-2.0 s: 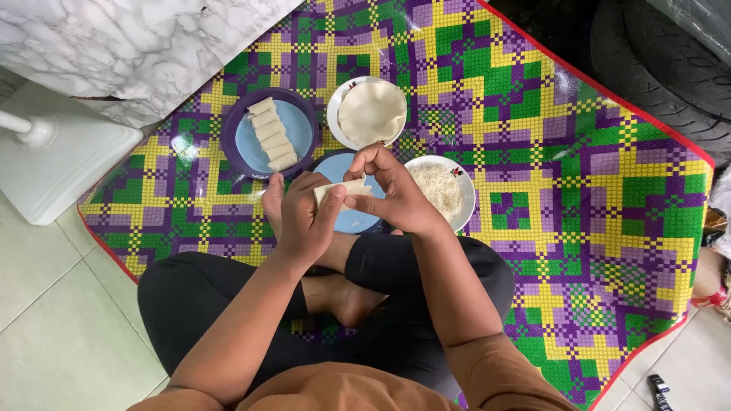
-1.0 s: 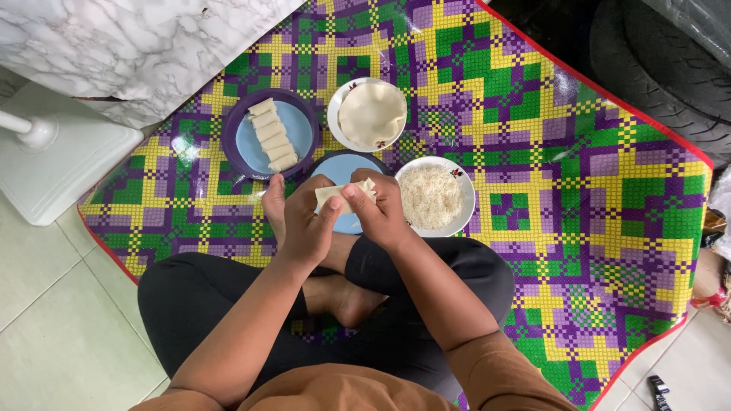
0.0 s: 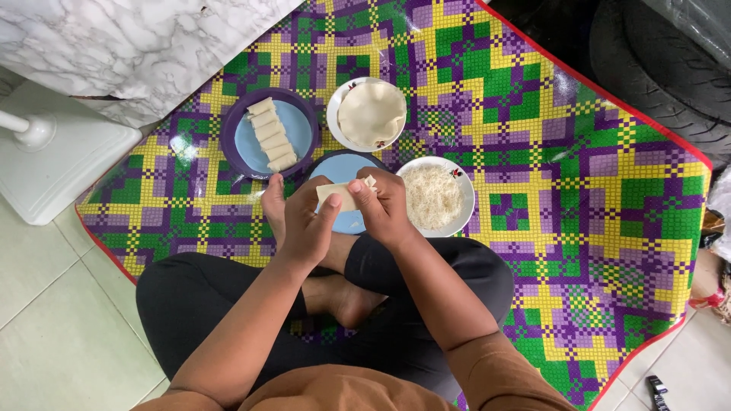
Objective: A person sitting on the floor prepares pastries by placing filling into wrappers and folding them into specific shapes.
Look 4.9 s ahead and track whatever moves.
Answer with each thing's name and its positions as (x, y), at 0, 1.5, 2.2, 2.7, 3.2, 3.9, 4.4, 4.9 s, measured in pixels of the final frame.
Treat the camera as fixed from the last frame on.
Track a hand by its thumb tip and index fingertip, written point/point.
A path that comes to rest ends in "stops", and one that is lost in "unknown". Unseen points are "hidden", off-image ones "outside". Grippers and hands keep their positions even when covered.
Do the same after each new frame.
left hand: (335, 191)/(334, 214) (336, 187)/(341, 203) (330, 186)/(335, 214) (332, 185)/(335, 209) (343, 192)/(321, 159) (358, 204)/(344, 180) (356, 203)/(347, 182) (348, 200)/(344, 182)
right hand: (356, 177)/(363, 207) (351, 179)/(353, 205) (345, 179)/(355, 206) (340, 202)/(340, 150) (344, 200)/(345, 176) (351, 199)/(353, 173) (350, 200)/(352, 173) (351, 204)/(351, 167)

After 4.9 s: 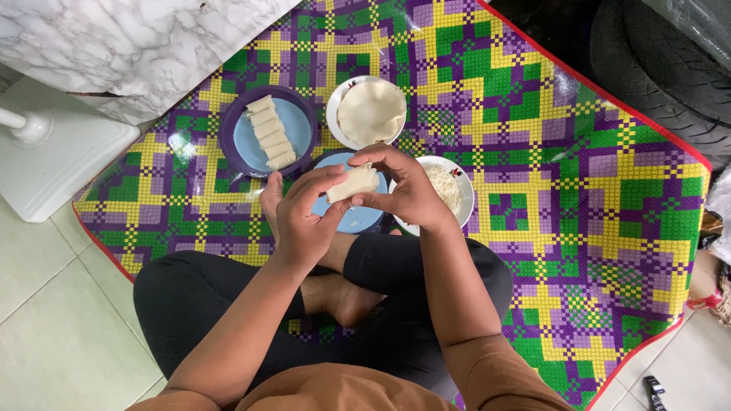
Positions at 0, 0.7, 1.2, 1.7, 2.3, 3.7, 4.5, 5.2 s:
rolled filled pastry: (352, 184) (349, 185) (349, 185) (344, 185) (344, 190) (302, 233) (285, 253) (247, 176)
left hand: (347, 197)/(343, 179) (354, 194)/(344, 174) (355, 193)/(343, 176) (347, 200)/(332, 174) (352, 204)/(337, 178) (307, 238)/(294, 225) (281, 268)/(276, 241) (240, 175)/(237, 163)
right hand: (351, 201)/(351, 163) (357, 200)/(355, 165) (357, 203)/(356, 156) (377, 170)/(367, 160) (370, 177)/(366, 171) (327, 224)/(321, 210) (291, 265)/(288, 243) (256, 187)/(263, 178)

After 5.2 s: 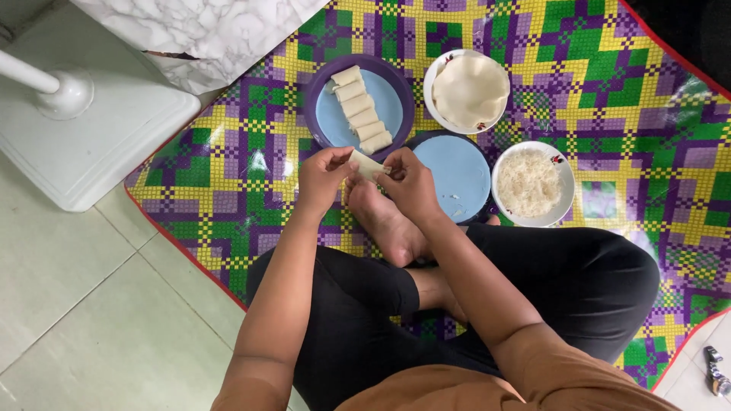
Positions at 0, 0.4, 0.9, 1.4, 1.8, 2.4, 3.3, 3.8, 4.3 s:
rolled filled pastry: (367, 166) (357, 144) (360, 151) (366, 153) (366, 158) (326, 176) stops
left hand: (359, 165)/(354, 151) (349, 137)/(348, 131) (357, 141)/(361, 137) (365, 150)/(367, 144) (364, 149)/(362, 138) (360, 196)/(355, 180) (382, 279)/(355, 237) (421, 316)/(386, 261) (482, 304)/(451, 254)
right hand: (380, 179)/(387, 168) (365, 157)/(372, 152) (367, 170)/(370, 162) (372, 171)/(373, 170) (371, 176)/(373, 163) (401, 238)/(397, 216) (501, 346)/(520, 298) outside/(657, 405) outside/(668, 405)

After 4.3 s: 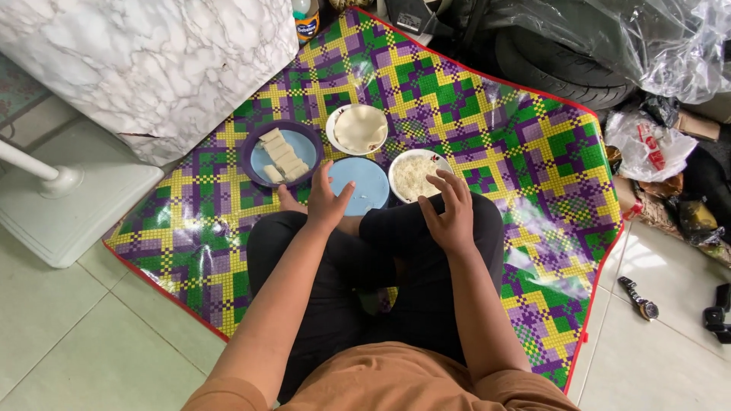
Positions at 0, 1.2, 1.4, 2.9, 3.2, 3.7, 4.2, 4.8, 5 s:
left hand: (351, 183)/(331, 164) (346, 172)/(346, 157) (344, 155)/(342, 141) (340, 165)/(330, 142) (340, 165)/(330, 141) (341, 162)/(330, 141) (343, 154)/(334, 133) (322, 157)/(320, 151) (307, 151)/(300, 146)
right hand: (418, 198)/(427, 177) (391, 166)/(392, 150) (384, 168)/(387, 150) (354, 149)/(361, 121) (355, 150)/(361, 123) (355, 141)/(357, 120) (412, 138)/(419, 127) (378, 182)/(372, 180) (377, 179)/(373, 175)

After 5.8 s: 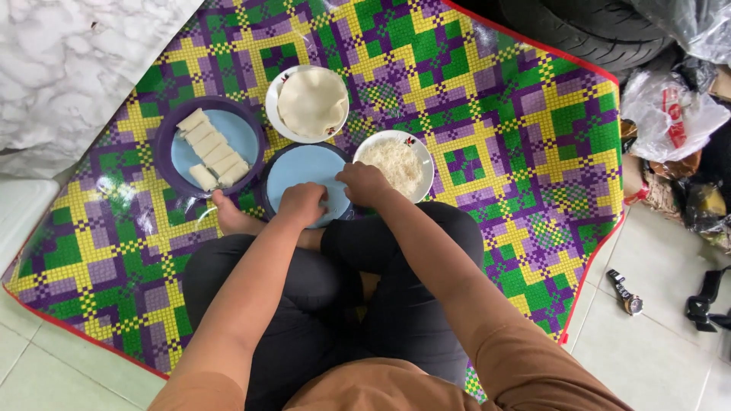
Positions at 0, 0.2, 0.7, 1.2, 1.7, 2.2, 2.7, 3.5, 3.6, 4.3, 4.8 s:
left hand: (323, 209)/(322, 200) (322, 212)/(322, 201) (315, 207)/(320, 202) (304, 200)/(313, 196) (302, 199)/(308, 190) (307, 195)/(308, 193) (309, 207)/(302, 206) (318, 192)/(315, 192) (334, 185)/(332, 184) (318, 187)/(317, 185) (315, 187)/(315, 191)
right hand: (348, 189)/(340, 178) (346, 189)/(337, 176) (348, 183)/(342, 172) (343, 180)/(339, 173) (338, 178)/(340, 174) (332, 177)/(337, 173) (323, 204)/(324, 202) (342, 174)/(345, 176) (360, 166)/(358, 167) (362, 158)/(365, 153) (360, 161)/(363, 155)

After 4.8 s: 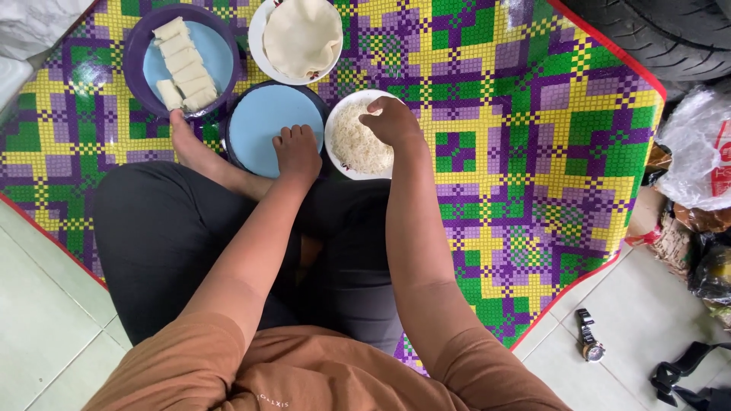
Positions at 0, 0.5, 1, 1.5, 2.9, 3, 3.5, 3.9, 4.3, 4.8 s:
left hand: (309, 139)/(308, 143) (351, 143)/(349, 140) (353, 148)/(347, 165) (359, 144)/(352, 115) (372, 141)/(363, 112) (375, 143)/(365, 117) (374, 137)/(367, 112) (371, 134)/(369, 118) (372, 142)/(368, 116) (377, 144)/(368, 113)
right hand: (364, 121)/(369, 114) (383, 108)/(387, 105) (367, 148)/(374, 160) (395, 107)/(392, 98) (392, 82)/(386, 101) (399, 76)/(394, 93) (385, 83)/(388, 97) (377, 84)/(377, 106) (372, 94)/(369, 111) (374, 85)/(379, 94)

